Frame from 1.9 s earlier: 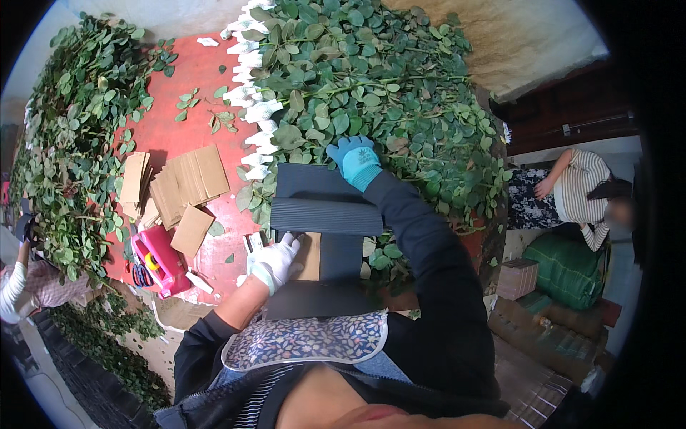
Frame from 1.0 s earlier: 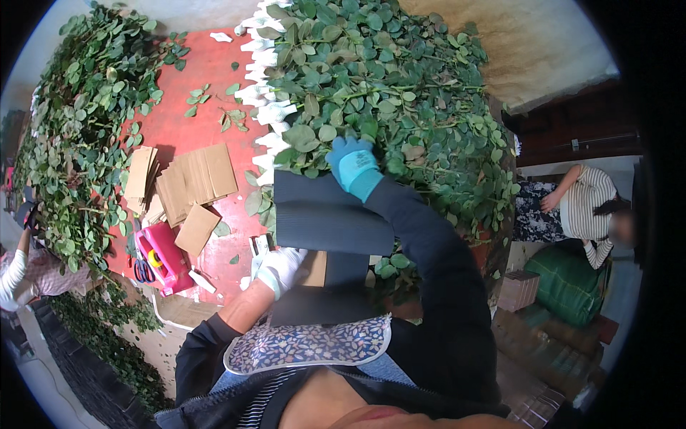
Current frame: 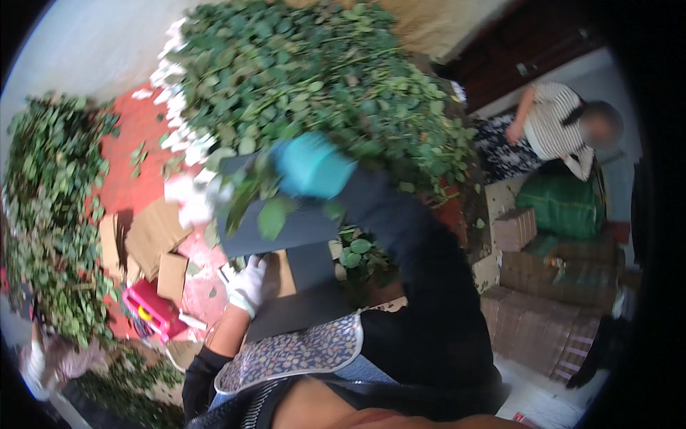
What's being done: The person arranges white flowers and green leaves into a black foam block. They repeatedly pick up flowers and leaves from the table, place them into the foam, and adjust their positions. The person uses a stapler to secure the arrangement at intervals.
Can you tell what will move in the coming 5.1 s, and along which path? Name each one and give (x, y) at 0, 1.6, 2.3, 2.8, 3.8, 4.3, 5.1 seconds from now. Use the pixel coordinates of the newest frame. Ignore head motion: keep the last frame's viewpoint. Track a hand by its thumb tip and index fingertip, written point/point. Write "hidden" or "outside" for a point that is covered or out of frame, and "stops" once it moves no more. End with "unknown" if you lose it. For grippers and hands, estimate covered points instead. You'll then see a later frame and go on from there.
bunch of pale pink roses with leafy stems: (252, 188) (286, 68) (258, 88) (251, 71) (391, 54) (328, 266) (322, 277)
left hand: (274, 283)/(264, 256) (280, 285)/(274, 268) (279, 286)/(273, 268) (280, 283)/(278, 268) (279, 279)/(277, 256) (278, 265)/(282, 251) (287, 289)/(293, 274)
right hand: (287, 178)/(288, 167) (310, 70)/(312, 63) (284, 73)/(274, 61) (281, 76)/(275, 64) (383, 82)/(386, 73) (365, 268)/(362, 253) (353, 272)/(357, 261)

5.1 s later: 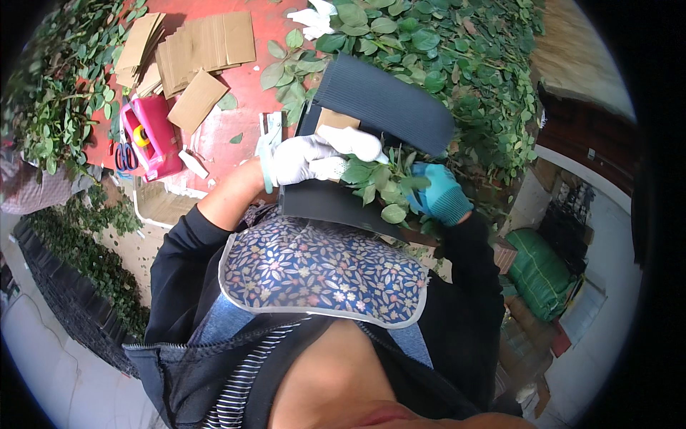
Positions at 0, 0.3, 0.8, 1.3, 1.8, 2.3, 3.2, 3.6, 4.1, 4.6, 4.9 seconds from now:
bunch of pale pink roses with leafy stems: (377, 177) (381, 171) (381, 177) (387, 171) (382, 181) (393, 180) (365, 176) (396, 179) (371, 170) (383, 179) (372, 171)
left hand: (332, 170)/(349, 157) (323, 171)/(337, 155) (332, 186)/(357, 172) (339, 168)/(361, 160) (364, 163)/(382, 161) (249, 181)/(244, 171) (317, 173)/(332, 164) (318, 172)/(337, 156) (319, 168)/(339, 148) (323, 164)/(338, 141) (317, 161)/(331, 142)
right hand: (404, 190)/(411, 181) (409, 192)/(410, 182) (399, 210)/(393, 194) (403, 200)/(400, 185) (404, 212)/(405, 193) (413, 196)/(416, 186) (382, 179)/(386, 173) (451, 207)/(455, 199) (398, 172)/(400, 164) (433, 165)/(415, 167) (411, 176)/(403, 149)

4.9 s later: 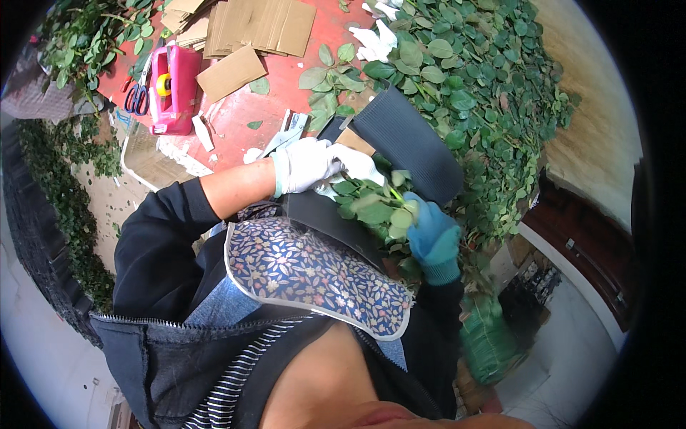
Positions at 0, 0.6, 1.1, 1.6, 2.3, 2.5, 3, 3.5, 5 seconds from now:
bunch of pale pink roses with leafy stems: (373, 202) (362, 196) (374, 202) (374, 202) (374, 202) (374, 202) (374, 202) (355, 188) (357, 191)
single long-stemmed rose: hidden hidden hidden (440, 155) (482, 184) (524, 193) (388, 170) (362, 172) (359, 176)
left hand: (327, 175)/(345, 161) (327, 178)/(346, 164) (307, 184)/(320, 171) (299, 191)/(315, 173) (308, 180)/(324, 160) (312, 175)/(335, 154) (321, 173)/(336, 157) (324, 170)/(336, 165) (340, 160)/(343, 146)
right hand: (408, 218)/(410, 192) (387, 193)/(383, 178) (399, 222)/(405, 199) (430, 167)/(430, 146) (490, 192)/(491, 188) (523, 213)/(526, 203) (414, 203)/(416, 181) (371, 170)/(376, 144) (368, 169)/(372, 159)

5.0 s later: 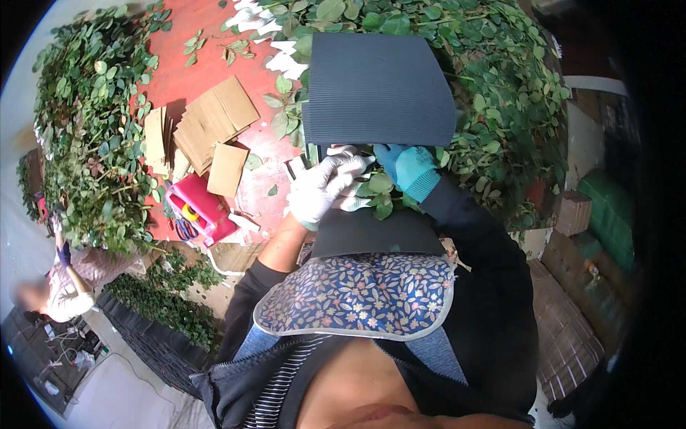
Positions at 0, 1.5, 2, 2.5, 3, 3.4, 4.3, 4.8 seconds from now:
bunch of pale pink roses with leafy stems: (381, 184) (380, 188) (377, 181) (379, 181) (378, 180) (378, 180) (386, 165) (386, 168)
left hand: (344, 173)/(341, 158) (328, 155)/(328, 158) (324, 176)/(318, 165) (331, 173)/(331, 177) (306, 190)/(301, 186) (336, 191)/(335, 185) (273, 231)/(268, 227) (285, 219)/(288, 200)
right hand: (384, 155)/(380, 144) (379, 146)/(383, 146) (388, 180)/(383, 165) (388, 169)/(383, 160) (395, 176)/(386, 162) (403, 182)/(393, 160) (384, 185)/(387, 179) (382, 184)/(387, 178)

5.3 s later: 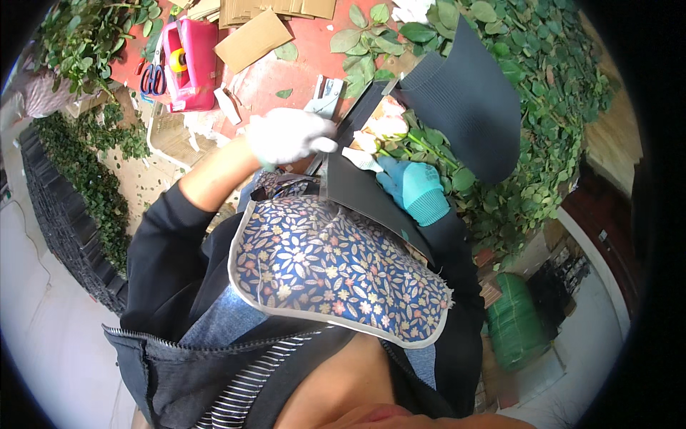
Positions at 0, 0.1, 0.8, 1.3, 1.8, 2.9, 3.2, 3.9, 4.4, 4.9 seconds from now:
bunch of pale pink roses with leafy stems: (413, 150) (414, 149) (417, 152) (421, 152) (409, 155) (412, 153) (397, 155) (393, 160) (385, 157) (388, 153)
white mesh bud sleeve: (361, 160) (355, 158) (317, 107) hidden hidden hidden hidden hidden hidden hidden
left hand: (323, 151)/(318, 136) (357, 158)/(348, 144) (290, 114)/(297, 108) (351, 162)/(383, 172) (347, 161)/(366, 169) (357, 144)/(372, 145) (351, 140)/(373, 140) (360, 134)/(380, 130) (356, 137)/(378, 132) (381, 124)/(399, 117)
right hand: (379, 174)/(386, 165) (377, 173)/(385, 168) (378, 176)/(386, 176) (379, 172)/(384, 166) (381, 161)/(387, 161) (406, 162)/(407, 154) (403, 129)/(407, 111) (392, 170)/(394, 161) (403, 118)/(409, 111) (401, 127)/(410, 114)

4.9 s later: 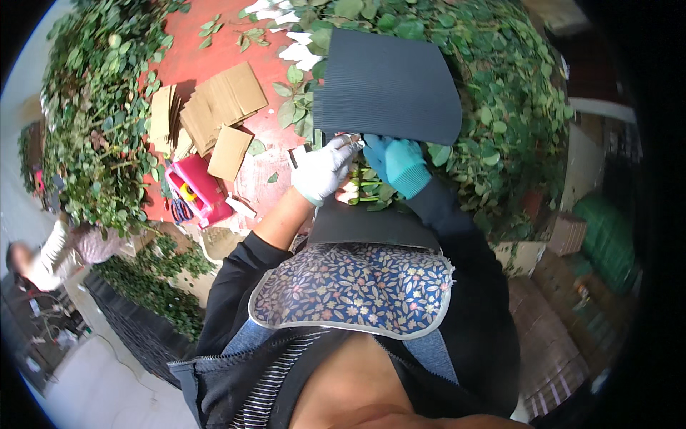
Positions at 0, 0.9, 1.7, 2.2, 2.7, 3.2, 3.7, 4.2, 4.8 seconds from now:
bunch of pale pink roses with leafy stems: (373, 177) (398, 169) (388, 173) (379, 170) (386, 171) (376, 172) (373, 179) (375, 172) (376, 169)
left hand: (351, 159)/(361, 144) (329, 167)/(326, 160) (329, 173)/(329, 164) (328, 182)/(326, 172) (313, 175)/(325, 158) (343, 189)/(352, 177) (332, 166)/(350, 155) (343, 169)/(350, 154) (329, 186)/(330, 179)
right hand: (371, 149)/(372, 133) (460, 143)/(456, 119) (435, 170)/(433, 146) (383, 184)/(376, 166) (379, 171)/(384, 168) (366, 165)/(370, 157) (364, 156)/(356, 138) (377, 173)/(371, 158) (382, 191)/(380, 176)

